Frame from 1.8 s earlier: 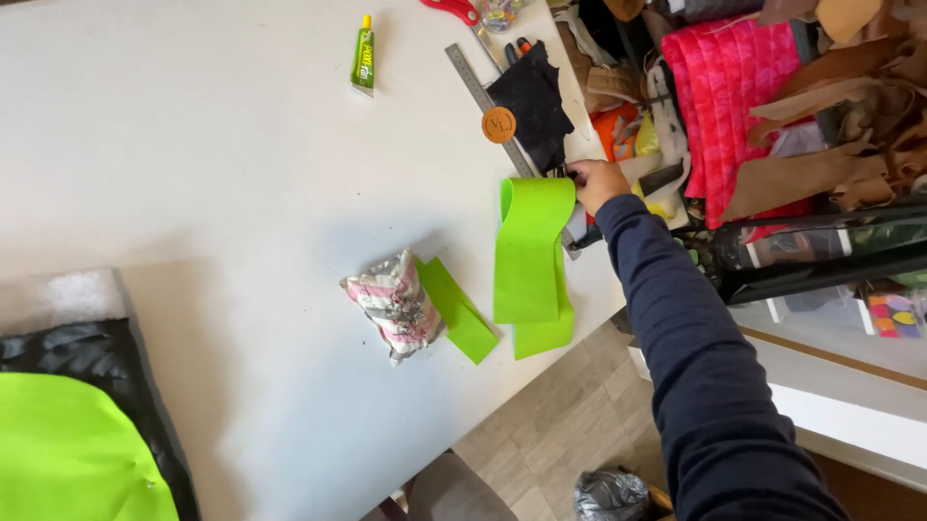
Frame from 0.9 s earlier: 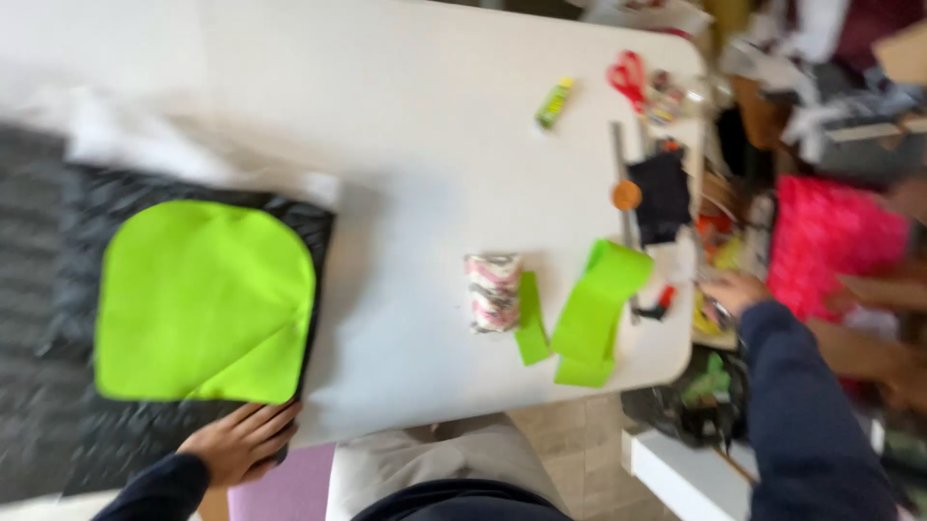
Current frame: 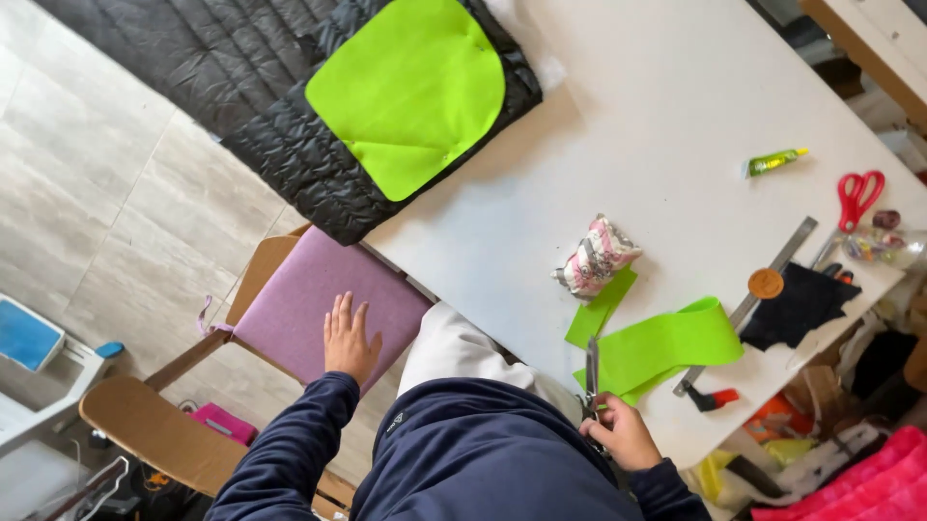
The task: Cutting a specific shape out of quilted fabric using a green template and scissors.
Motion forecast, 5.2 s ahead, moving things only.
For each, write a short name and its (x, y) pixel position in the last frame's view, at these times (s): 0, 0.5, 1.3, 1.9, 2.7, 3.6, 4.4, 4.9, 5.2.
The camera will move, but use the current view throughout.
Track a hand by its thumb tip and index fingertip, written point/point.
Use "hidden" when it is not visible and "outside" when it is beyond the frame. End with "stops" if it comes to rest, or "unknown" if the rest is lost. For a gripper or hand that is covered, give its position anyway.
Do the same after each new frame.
metal tailor's scissors with black handles: (592, 391) (568, 324) (523, 146) (555, 42) (600, 105) (620, 97) (560, 234) (576, 264) (580, 263)
black quilted fabric: (268, 101) (268, 101) (272, 96) (284, 96) (347, 129) (356, 107) (366, 98) (355, 100) (362, 122)
rounded green template: (408, 90) (408, 90) (434, 97) (437, 97) (499, 142) (523, 120) (515, 191) (489, 204) (491, 203)
white batting sheet: (530, 41) (530, 41) (530, 41) outside (598, 30) (622, 26) (615, 196) stops
left hand: (377, 332)/(364, 303) (368, 369)/(342, 350) (348, 147)/(325, 110) (315, 127)/(285, 101) (316, 148)/(295, 149) (302, 77)/(266, 50) unknown
right hand: (586, 421)/(589, 410) (574, 354)/(569, 350) (524, 144)/(527, 138) (546, 36)/(550, 36) (604, 102)/(604, 96) (621, 98)/(622, 95) (568, 241)/(571, 233) (580, 266)/(581, 262) (589, 258)/(592, 258)

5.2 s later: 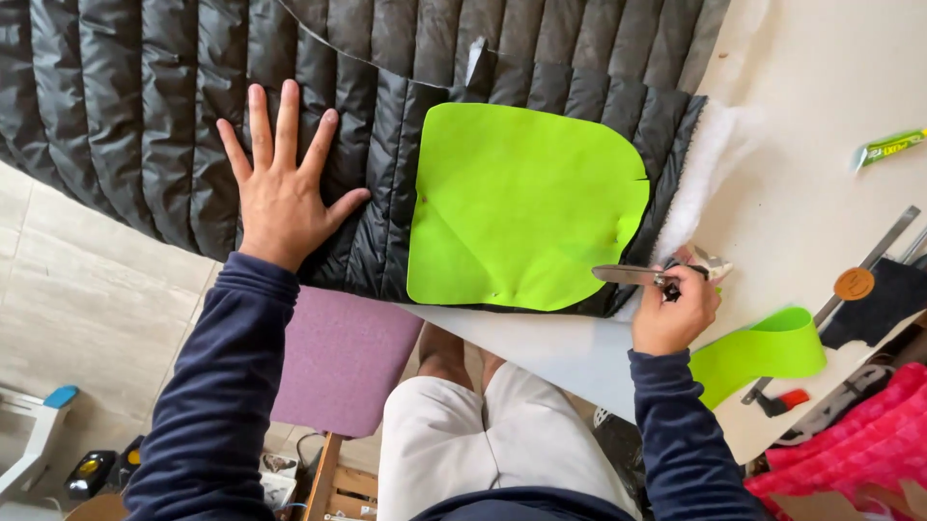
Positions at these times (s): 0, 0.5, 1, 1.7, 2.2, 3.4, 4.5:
metal tailor's scissors with black handles: (650, 276) (729, 169) (779, 153) (780, 162) (780, 162) (780, 162) (779, 186)
black quilted fabric: (348, 123) (365, 113) (350, 112) (333, 113) (334, 137) (341, 125) (313, 127)
white batting sheet: (698, 181) (687, 192) (687, 192) (703, 146) (705, 160) (715, 165) (674, 234)
left hand: (371, 194)/(334, 112) (405, 211)/(397, 157) (404, 208)/(391, 155) (396, 207)/(378, 151) (198, 128)/(93, 115) (448, 257)/(431, 169) (447, 257)/(430, 178)
right hand: (664, 271)/(671, 273) (717, 177)/(740, 180) (765, 180)/(795, 175) (665, 167)/(678, 175) (675, 168)/(680, 179) (686, 173)/(693, 183) (764, 218)/(781, 189)

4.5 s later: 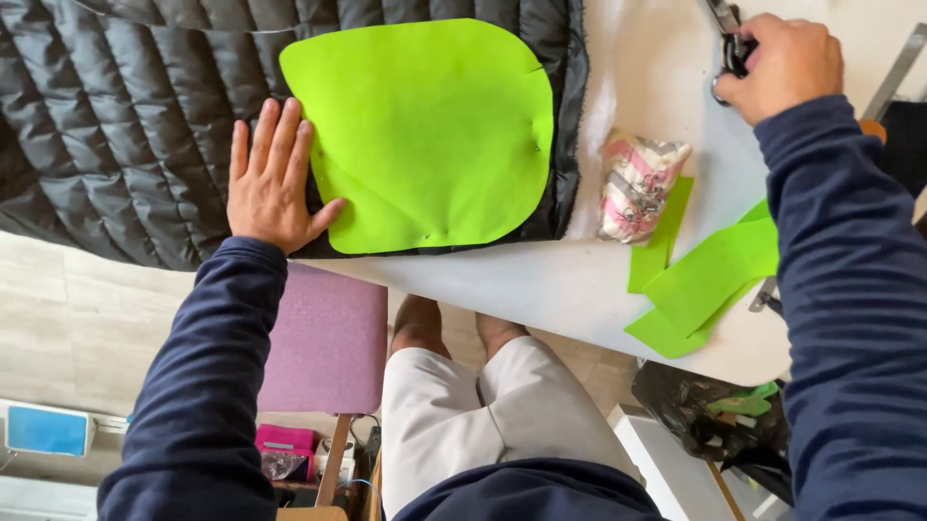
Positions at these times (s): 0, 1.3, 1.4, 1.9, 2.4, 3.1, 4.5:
metal tailor's scissors with black handles: (730, 32) (401, 353) (371, 358) (336, 330) (320, 282) (328, 273) (293, 212)
black quilted fabric: (217, 101) (217, 101) (217, 101) (223, 156) (215, 171) (216, 171) (205, 158)
rounded green template: (424, 135) (424, 135) (424, 135) (448, 152) (437, 171) (442, 167) (459, 152)
left hand: (349, 199)/(308, 119) (294, 198)/(272, 133) (263, 226)/(234, 187) (300, 248)/(286, 237) (303, 228)/(271, 206) (311, 230)/(280, 206) (312, 244)/(298, 263)
right hand: (728, 79)/(741, 38) (401, 424)/(415, 357) (371, 431)/(387, 363) (324, 385)/(349, 349) (298, 324)/(327, 307) (324, 308)/(337, 306) (279, 246)/(308, 251)

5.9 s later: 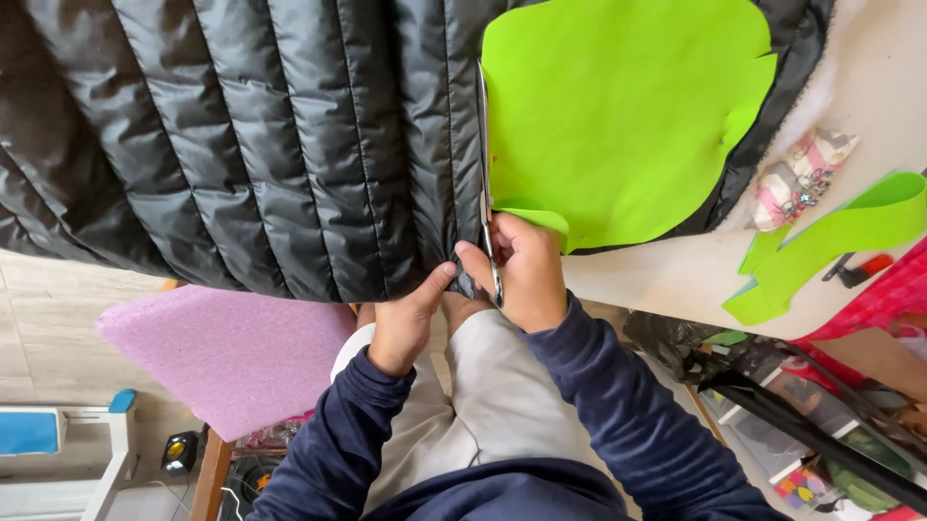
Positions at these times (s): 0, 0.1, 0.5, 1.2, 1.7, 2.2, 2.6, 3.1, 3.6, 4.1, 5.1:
metal tailor's scissors with black handles: (487, 195) (489, 171) (482, 163) (485, 152) (490, 214) (635, 346) (644, 326) (687, 262) (684, 262) (695, 246) (715, 209)
black quilted fabric: (311, 137) (307, 131) (293, 115) (291, 109) (310, 112) (368, 110) (424, 109) (430, 148) (445, 132) (437, 160) (449, 197)
rounded green template: (616, 116) (625, 112) (621, 117) (620, 118) (604, 128) (574, 123) (580, 112) (561, 107) (552, 111) (533, 117) (535, 120)
left hand: (453, 253)/(440, 282) (452, 253)/(440, 280) (453, 247)/(440, 267) (457, 246)/(445, 253) (425, 275)/(411, 261) (568, 333)/(569, 316) (658, 256)/(665, 248) (678, 224)/(661, 199) (684, 227)/(642, 184) (674, 229)/(625, 191) (686, 234)/(639, 195)
right hand: (462, 240)/(481, 251) (460, 228)/(483, 242) (456, 213)/(475, 226) (458, 202)/(473, 219) (470, 269)/(484, 261) (606, 375)/(614, 356) (629, 359)/(624, 341) (670, 298)/(670, 277) (668, 290)/(675, 286) (681, 269)/(685, 264) (698, 237)/(705, 235)

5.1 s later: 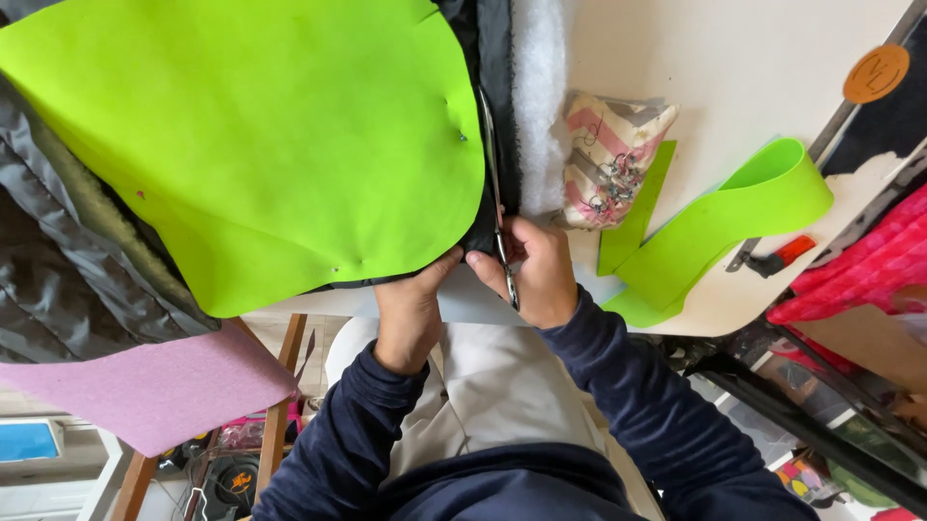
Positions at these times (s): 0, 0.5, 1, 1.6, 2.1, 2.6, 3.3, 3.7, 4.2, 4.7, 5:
metal tailor's scissors with black handles: (498, 217) (503, 210) (498, 194) (501, 201) (500, 185) (501, 159) (512, 137) (522, 147) (515, 135) (527, 115) (523, 96)
black quilted fabric: (51, 246) (53, 228) (36, 236) (41, 236) (25, 216) (12, 198) (0, 194) (2, 190) (10, 191) (15, 203) (21, 207)
rounded green template: (261, 130) (264, 133) (258, 125) (263, 127) (268, 131) (274, 126) stops
left hand: (468, 248)/(417, 204) (469, 167)/(470, 91) (486, 169)/(467, 63) (482, 172)/(461, 60) (480, 176)/(460, 62) (479, 176)/(457, 69) (478, 178)/(460, 78) (478, 180)/(460, 80) stops
right hand: (474, 253)/(495, 248) (476, 251)/(510, 257) (469, 242)/(512, 248) (473, 239)/(504, 250) (476, 226)/(512, 246) (474, 207)/(512, 216) (497, 198)/(521, 192) (502, 203)/(517, 187) (503, 184)/(528, 186) (522, 175)/(525, 151) (519, 155)/(529, 135)

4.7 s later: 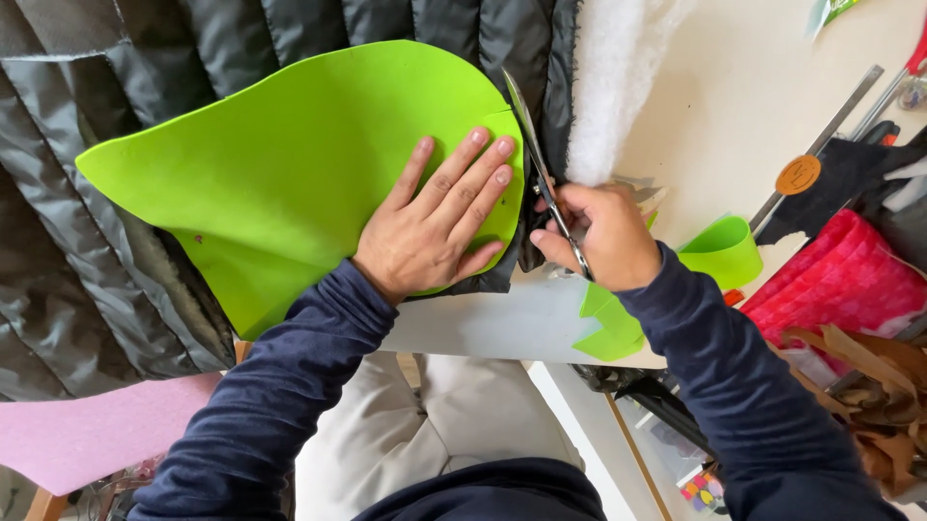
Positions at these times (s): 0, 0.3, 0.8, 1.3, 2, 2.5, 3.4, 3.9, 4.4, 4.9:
metal tailor's scissors with black handles: (546, 185) (545, 170) (563, 160) (547, 130) (579, 148) (529, 116) (550, 112) (565, 99) (588, 82) (553, 63)
black quilted fabric: (72, 253) (75, 256) (74, 251) (51, 235) (37, 228) (32, 230) (30, 202) (33, 210) (36, 218) (40, 215)
rounded green template: (319, 177) (321, 178) (321, 179) (322, 176) (322, 180) (317, 183) (325, 174) (328, 176) (335, 176) (341, 175)
left hand: (510, 245)/(511, 167) (510, 245)/(511, 167) (511, 238)/(511, 167) (509, 238)/(510, 166) (500, 239)/(500, 168) (498, 242)/(501, 171) (464, 198)/(427, 86) (466, 202)/(431, 95) stops
right hand: (538, 236)/(541, 215) (538, 219)/(547, 203) (573, 210)/(578, 198) (561, 179)/(585, 172) (595, 201)/(597, 186) (545, 166)/(568, 148) (564, 157)/(594, 143) (593, 140)/(607, 121) (624, 136)/(615, 99) (586, 109)/(570, 69)

